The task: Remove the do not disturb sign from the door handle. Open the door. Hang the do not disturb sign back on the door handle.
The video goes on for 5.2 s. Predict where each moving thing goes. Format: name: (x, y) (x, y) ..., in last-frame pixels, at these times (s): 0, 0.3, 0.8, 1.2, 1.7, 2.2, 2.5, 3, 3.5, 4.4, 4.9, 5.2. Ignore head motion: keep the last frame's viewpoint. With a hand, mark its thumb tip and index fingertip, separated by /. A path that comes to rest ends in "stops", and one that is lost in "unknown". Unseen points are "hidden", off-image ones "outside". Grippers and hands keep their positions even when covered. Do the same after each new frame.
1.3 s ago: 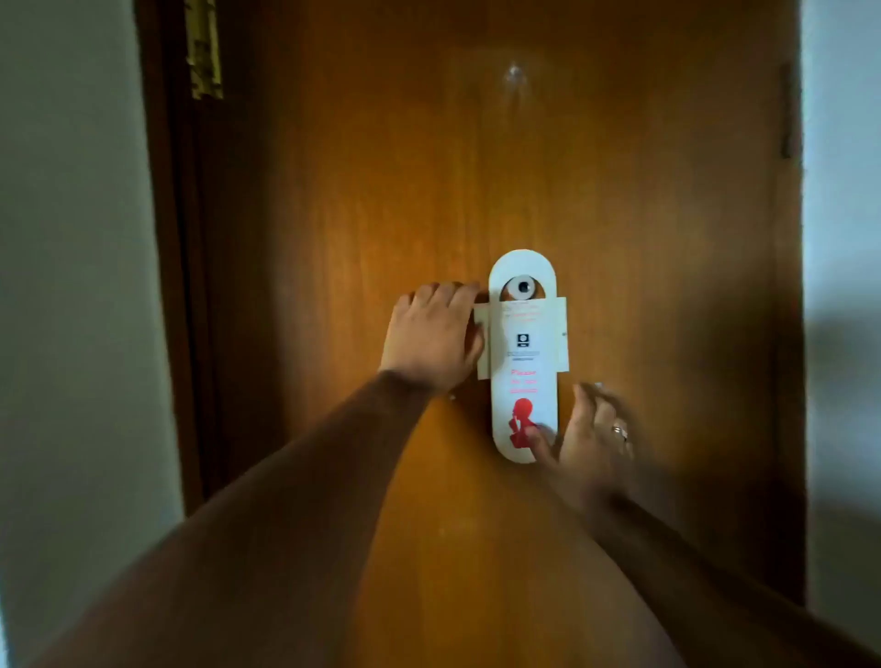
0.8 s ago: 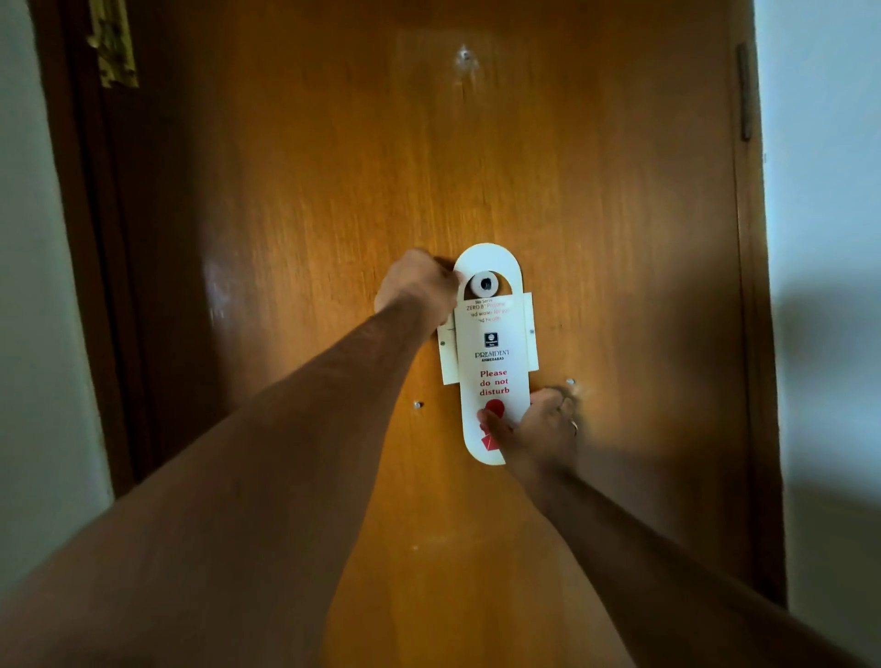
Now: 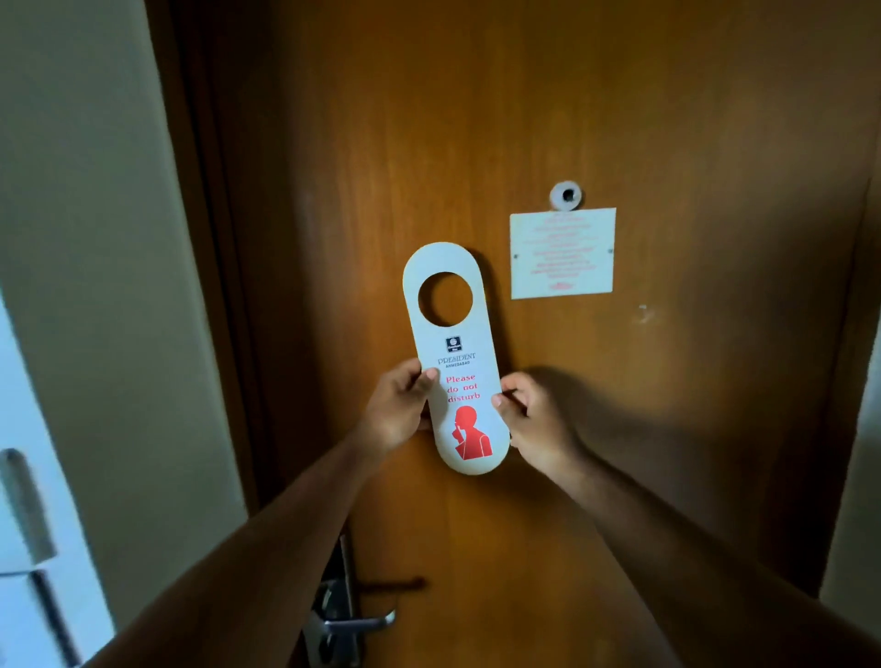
white do not disturb sign: (456, 358) (360, 378) (308, 379) (303, 407) (206, 544) outside hidden hidden hidden hidden hidden hidden
brown wooden door: (551, 344) (551, 344) (551, 344) (483, 461) (523, 540) outside outside outside outside outside outside outside
left hand: (442, 370)/(447, 364) (343, 402)/(353, 389) (273, 418)/(278, 401) (258, 447)/(272, 428) (99, 639)/(145, 606) outside outside unknown
right hand: (493, 396)/(493, 391) (397, 513)/(401, 528) (308, 630)/(326, 656) (299, 654)/outside outside outside unknown

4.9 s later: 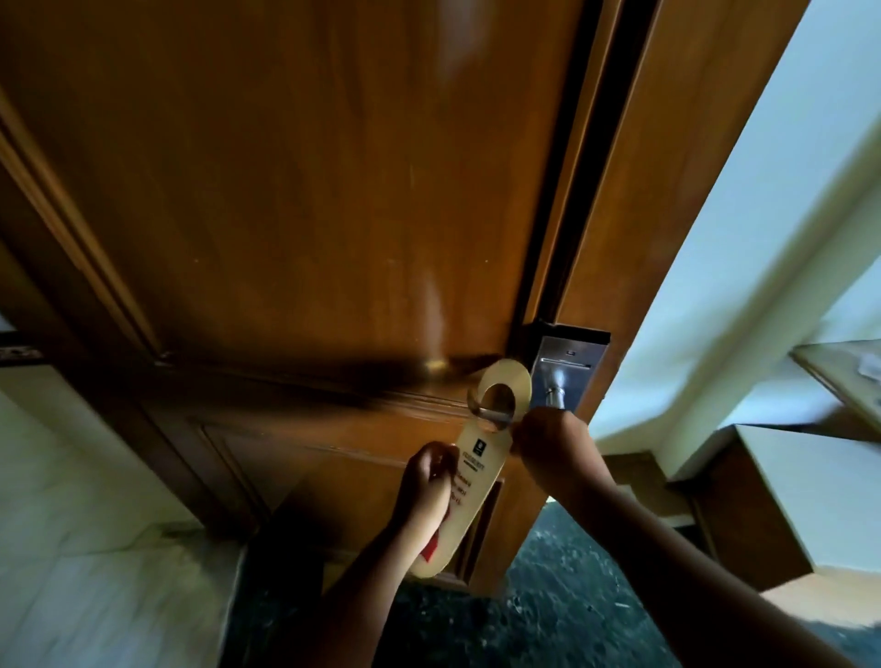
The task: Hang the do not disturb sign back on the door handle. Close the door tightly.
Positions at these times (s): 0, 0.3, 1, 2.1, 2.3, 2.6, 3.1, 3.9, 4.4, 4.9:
white do not disturb sign: (472, 466) (531, 441) (585, 425) (585, 425) (585, 425) (585, 425) (585, 425) hidden hidden hidden
brown wooden door: (358, 234) (358, 234) (358, 234) (347, 210) (322, 212) (281, 177) outside outside outside outside
left hand: (450, 448)/(458, 459) (492, 446)/(492, 449) (462, 471)/(453, 452) (520, 237)/(500, 155) (514, 258)/(494, 165) (454, 345)/(406, 239) unknown
right hand: (519, 429)/(517, 444) (575, 423)/(572, 440) (574, 442)/(579, 443) (479, 431)/(470, 412) (475, 478)/(459, 429) outside/(393, 589) outside unknown

